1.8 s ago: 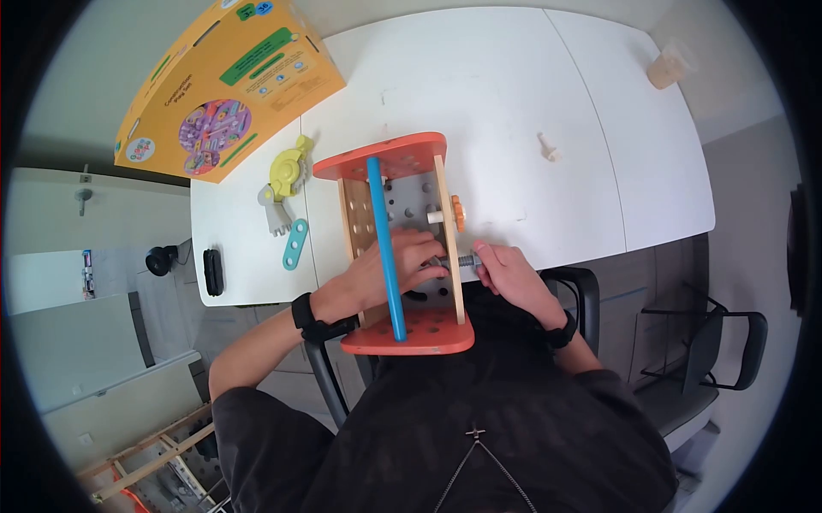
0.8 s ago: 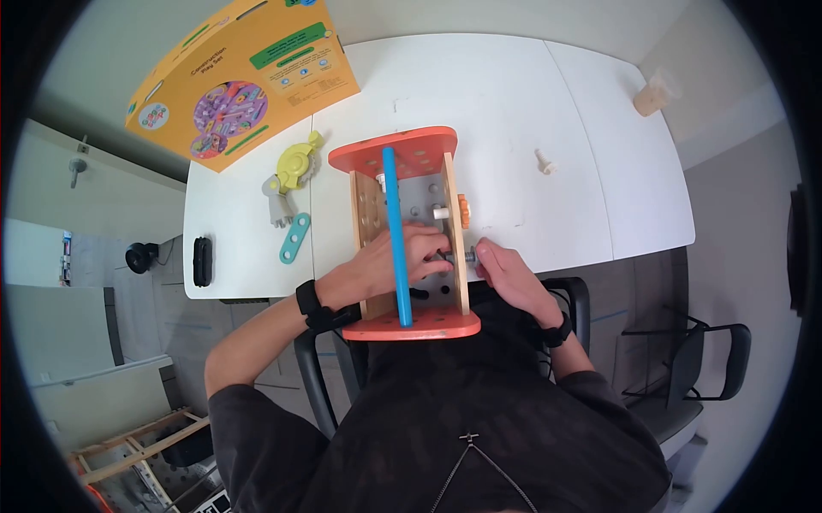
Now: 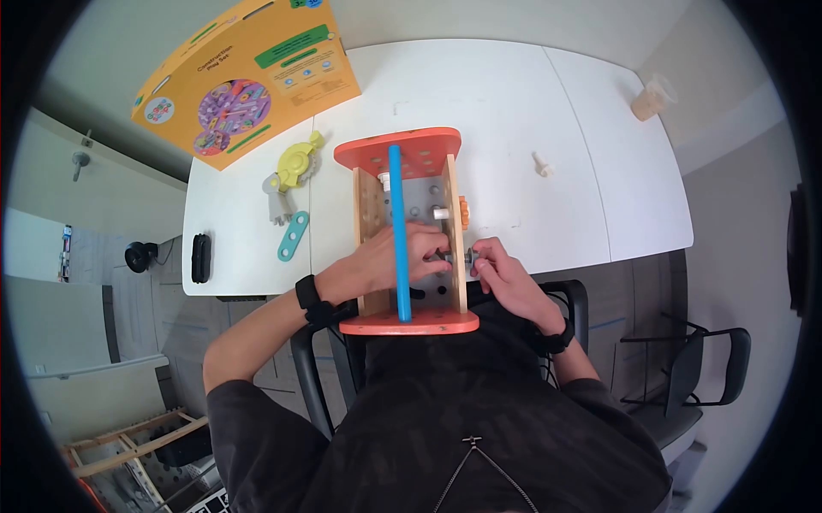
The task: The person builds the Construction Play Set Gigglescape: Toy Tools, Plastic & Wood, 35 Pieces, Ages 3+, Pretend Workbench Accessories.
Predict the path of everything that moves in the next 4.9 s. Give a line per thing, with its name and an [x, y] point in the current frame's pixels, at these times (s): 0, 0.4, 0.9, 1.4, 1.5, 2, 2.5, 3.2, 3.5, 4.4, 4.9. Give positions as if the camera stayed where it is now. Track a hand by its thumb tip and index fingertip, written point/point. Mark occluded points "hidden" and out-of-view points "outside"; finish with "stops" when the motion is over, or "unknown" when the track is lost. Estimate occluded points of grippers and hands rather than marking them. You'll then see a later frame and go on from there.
right hand: [480, 251]/[474, 259] [480, 248]/[473, 262] [475, 256]/[471, 255] [472, 256]/[470, 258] [476, 257]/[474, 256] [474, 261]/[473, 260] [474, 254]/[472, 263] [473, 258]/[472, 264] stops

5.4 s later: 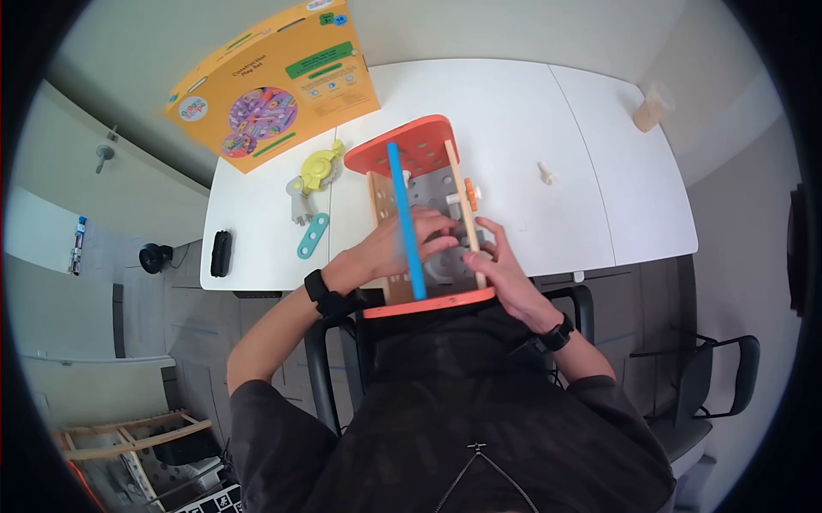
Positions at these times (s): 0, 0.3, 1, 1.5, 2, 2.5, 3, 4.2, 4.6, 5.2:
wooden toy toolbox workbench with orange ends: [421, 215] [449, 181] [441, 177] stops
white toy bolt: [545, 173] [545, 173] [545, 173] [545, 173] [546, 172] [528, 163] [510, 173] stops
left hand: [446, 249]/[450, 228] [393, 202]/[399, 172] [448, 264]/[462, 256] [479, 162]/[490, 157] [491, 157]/[501, 151] [487, 166]/[498, 155] [489, 172]/[490, 160] [508, 191]/[493, 172] [507, 188]/[494, 170] [503, 193]/[490, 180]
right hand: [465, 256]/[478, 221] [480, 234]/[506, 171] [481, 221]/[449, 206] [553, 181]/[569, 178] [550, 176]/[559, 184] [546, 169]/[545, 153] [526, 169]/[511, 158] [509, 176]/[517, 159] [505, 168]/[516, 158] [504, 168]/[508, 167]

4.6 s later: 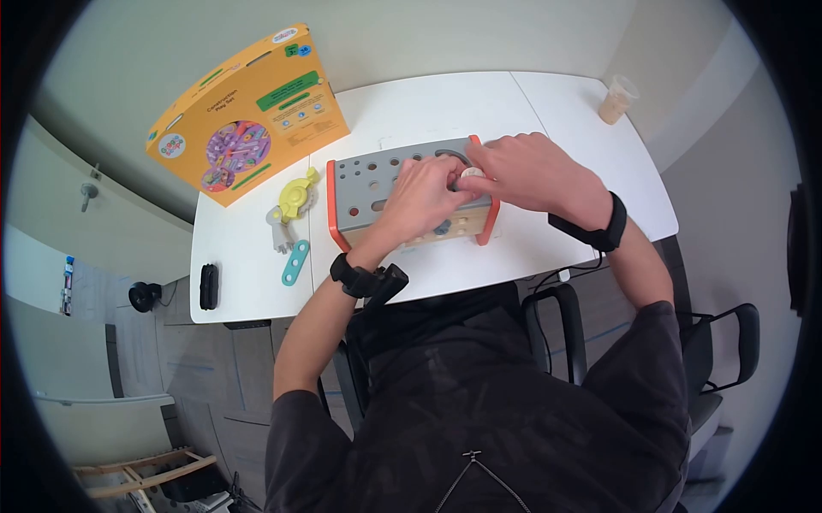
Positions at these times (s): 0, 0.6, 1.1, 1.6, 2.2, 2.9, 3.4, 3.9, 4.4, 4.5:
left hand: [475, 196]/[461, 181] [472, 202]/[458, 191] [476, 200]/[462, 186] [479, 194]/[461, 182] [481, 201]/[463, 169] [473, 200]/[462, 154] [473, 202]/[462, 179] [471, 198]/[460, 178] [467, 199]/[463, 173] [471, 196]/[463, 168]
right hand: [469, 177]/[480, 167] [469, 177]/[474, 177] [482, 189]/[481, 176] [468, 186]/[477, 172] [474, 184]/[469, 168] [470, 185]/[478, 179] [468, 183]/[473, 176] [472, 187]/[471, 174] [474, 187]/[472, 173] [483, 190]/[482, 177]

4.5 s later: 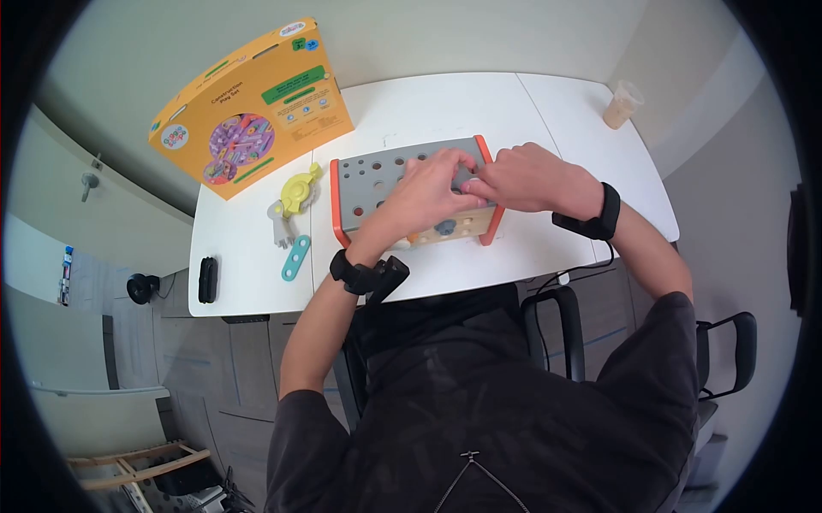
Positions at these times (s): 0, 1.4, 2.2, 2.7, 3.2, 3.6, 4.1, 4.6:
teal three-hole strip: [297, 258] [297, 258] [297, 258] [297, 253] [294, 186] [362, 208] stops
left hand: [476, 195]/[469, 167] [451, 198]/[470, 150] [367, 178]/[373, 162] [300, 265]/[281, 262] [298, 211]/[290, 197] [352, 225]/[353, 197] [313, 208]/[301, 172] [290, 224]/[274, 200]
right hand: [487, 190]/[487, 178] [474, 193]/[486, 179] [471, 189]/[484, 178] [474, 179]/[485, 168] [476, 182]/[486, 164] [392, 221]/[386, 190] [386, 223]/[382, 194] [385, 223]/[382, 195]

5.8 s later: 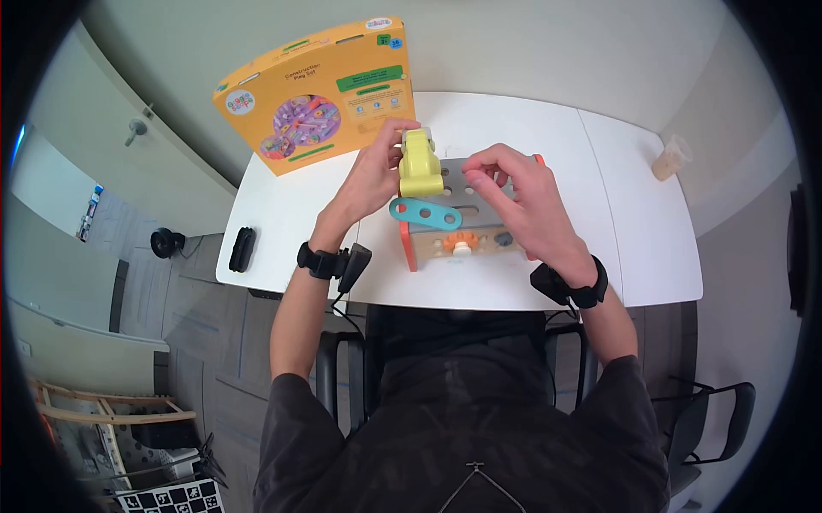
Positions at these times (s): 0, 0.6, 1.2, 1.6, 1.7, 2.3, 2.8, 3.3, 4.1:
yellow and gray toy circular saw: [419, 162] [416, 169] [418, 182] [418, 182] [418, 176] [418, 183] [420, 175] [416, 167] [423, 181]
left hand: [428, 180]/[419, 128] [419, 169]/[413, 130] [409, 169]/[414, 129] [403, 172]/[414, 129] [407, 176]/[414, 129] [392, 175]/[414, 128] [395, 172]/[412, 128] [422, 181]/[413, 126] [397, 178]/[413, 127]
right hand: [469, 180]/[469, 172] [440, 212]/[435, 190] [445, 250]/[440, 235] [446, 247]/[441, 226] [445, 233]/[440, 210] [449, 246]/[442, 230] [447, 226]/[444, 206] [435, 212]/[437, 187] [446, 241]/[445, 220]

